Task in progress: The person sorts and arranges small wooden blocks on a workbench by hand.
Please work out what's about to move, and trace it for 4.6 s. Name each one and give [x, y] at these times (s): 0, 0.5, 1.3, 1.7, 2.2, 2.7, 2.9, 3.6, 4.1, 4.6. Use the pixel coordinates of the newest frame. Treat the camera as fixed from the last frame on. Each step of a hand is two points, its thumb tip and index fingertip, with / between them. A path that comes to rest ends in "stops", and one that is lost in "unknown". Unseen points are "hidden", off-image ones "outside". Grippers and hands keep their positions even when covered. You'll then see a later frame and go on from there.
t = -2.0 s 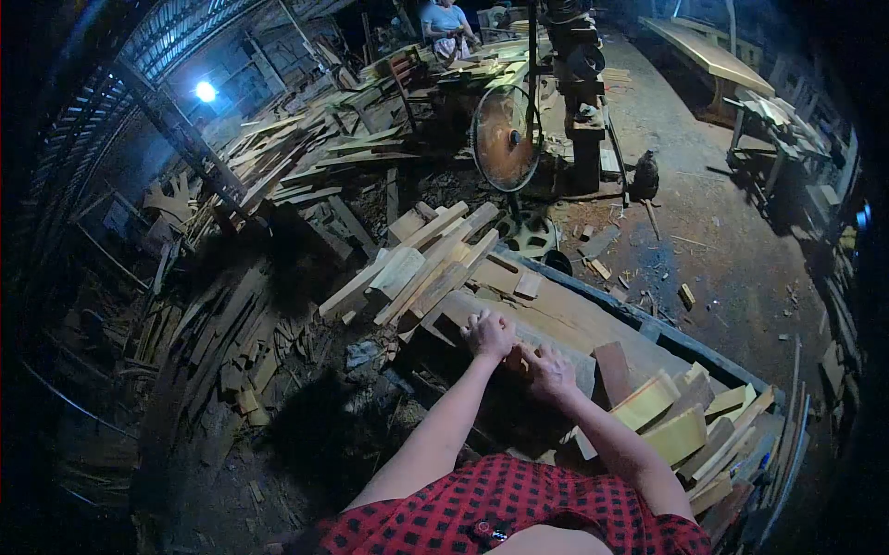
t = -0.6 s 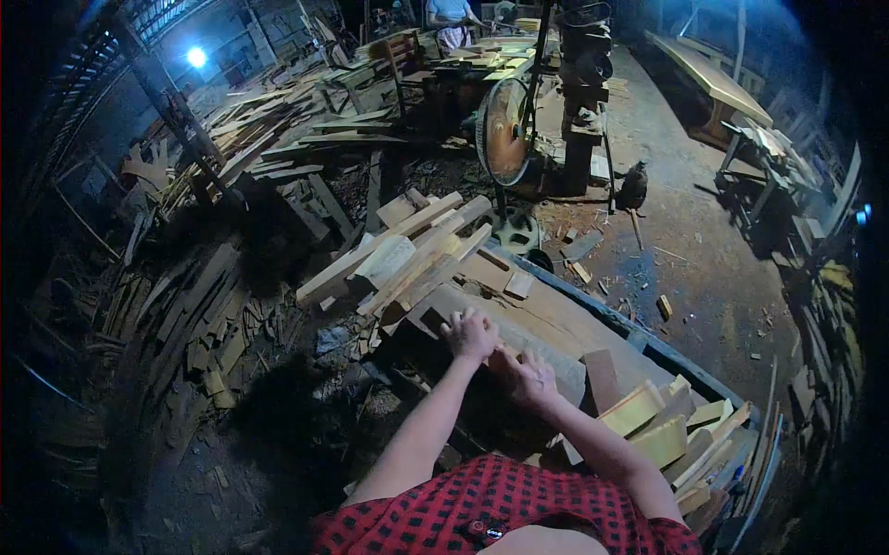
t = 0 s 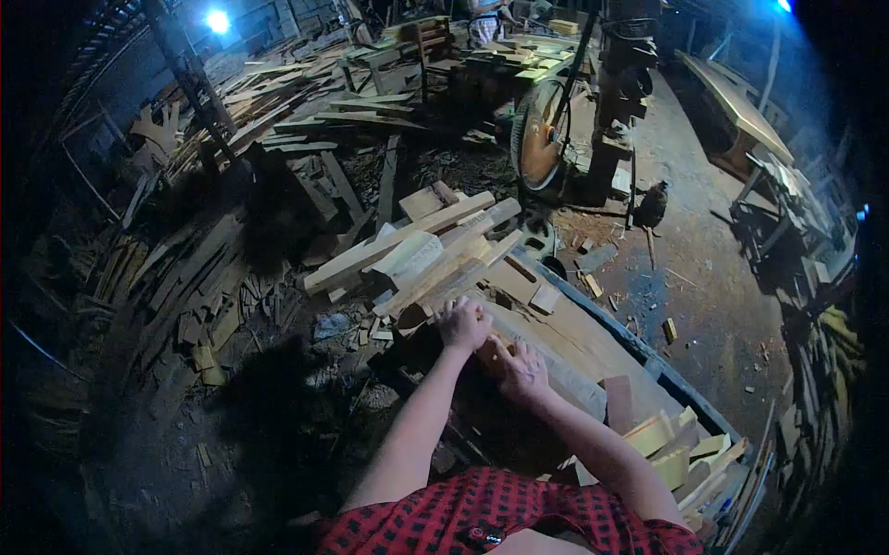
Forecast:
small brown wooden block: [489, 350] [515, 361] [491, 329] [493, 332] [511, 352] stops
left hand: [484, 314]/[478, 312] [505, 324]/[496, 319] [486, 295]/[480, 290] [487, 298]/[480, 293] [506, 316]/[498, 315] stops
right hand: [505, 376]/[494, 337] [528, 387]/[519, 352] [506, 351]/[497, 318] [510, 357]/[498, 321] [525, 378]/[518, 346] stops

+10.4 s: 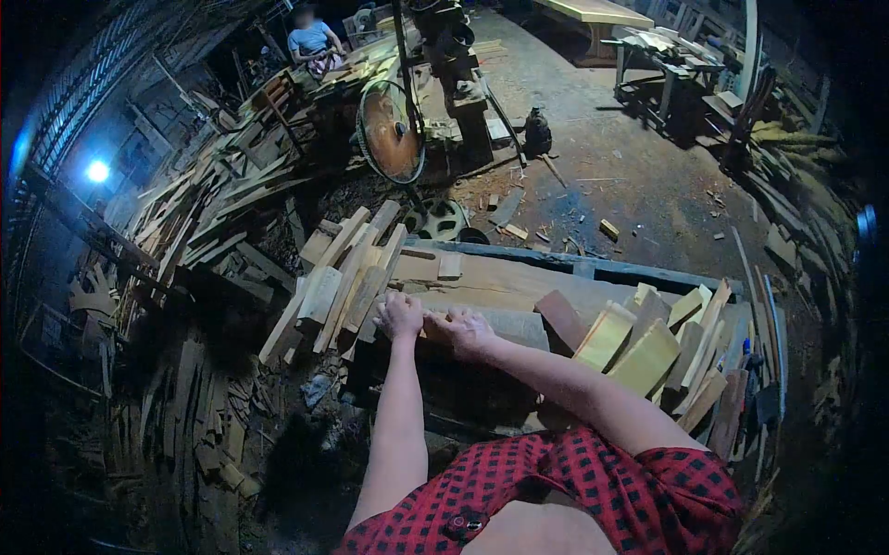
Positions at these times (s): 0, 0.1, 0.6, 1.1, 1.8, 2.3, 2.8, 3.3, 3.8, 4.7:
small brown wooden block: [433, 327] [434, 327] [432, 325] [432, 326] [432, 326] [432, 325] [432, 326] [433, 326] [489, 346] [439, 330]
left hand: [410, 300]/[407, 301] [412, 299]/[409, 301] [411, 300]/[408, 301] [413, 300]/[409, 301] [412, 301]/[410, 302] [413, 300]/[409, 302] [412, 300]/[409, 301] [416, 301]/[411, 302] [467, 317]/[462, 318] [418, 307]/[415, 309]
right hand: [455, 344]/[428, 314] [456, 344]/[427, 313] [455, 342]/[429, 313] [455, 347]/[426, 311] [457, 343]/[430, 314] [457, 341]/[427, 313] [456, 344]/[431, 316] [458, 342]/[432, 315] [514, 362]/[486, 334] [459, 343]/[434, 319]

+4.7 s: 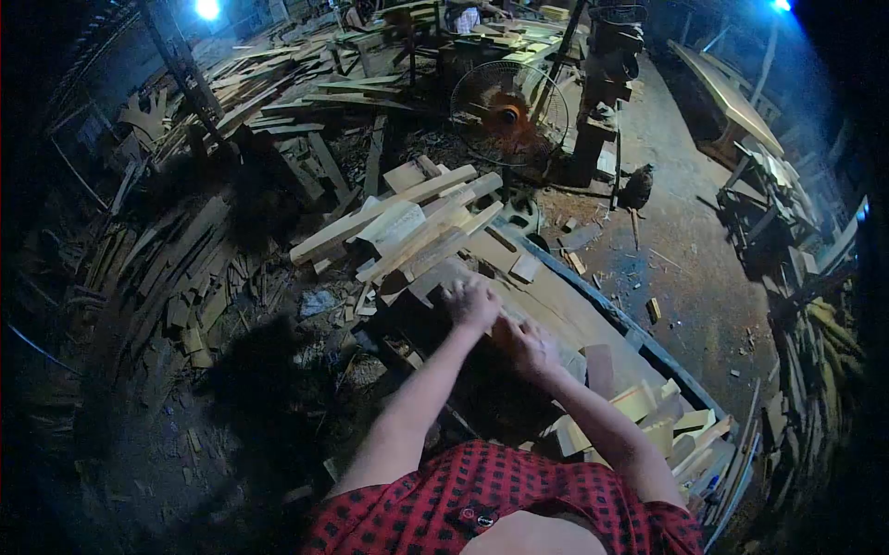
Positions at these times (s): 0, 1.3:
small brown wooden block: [501, 326] [530, 367]
left hand: [491, 294]/[486, 293] [522, 332]/[514, 333]
right hand: [514, 349]/[506, 315] [544, 392]/[535, 353]

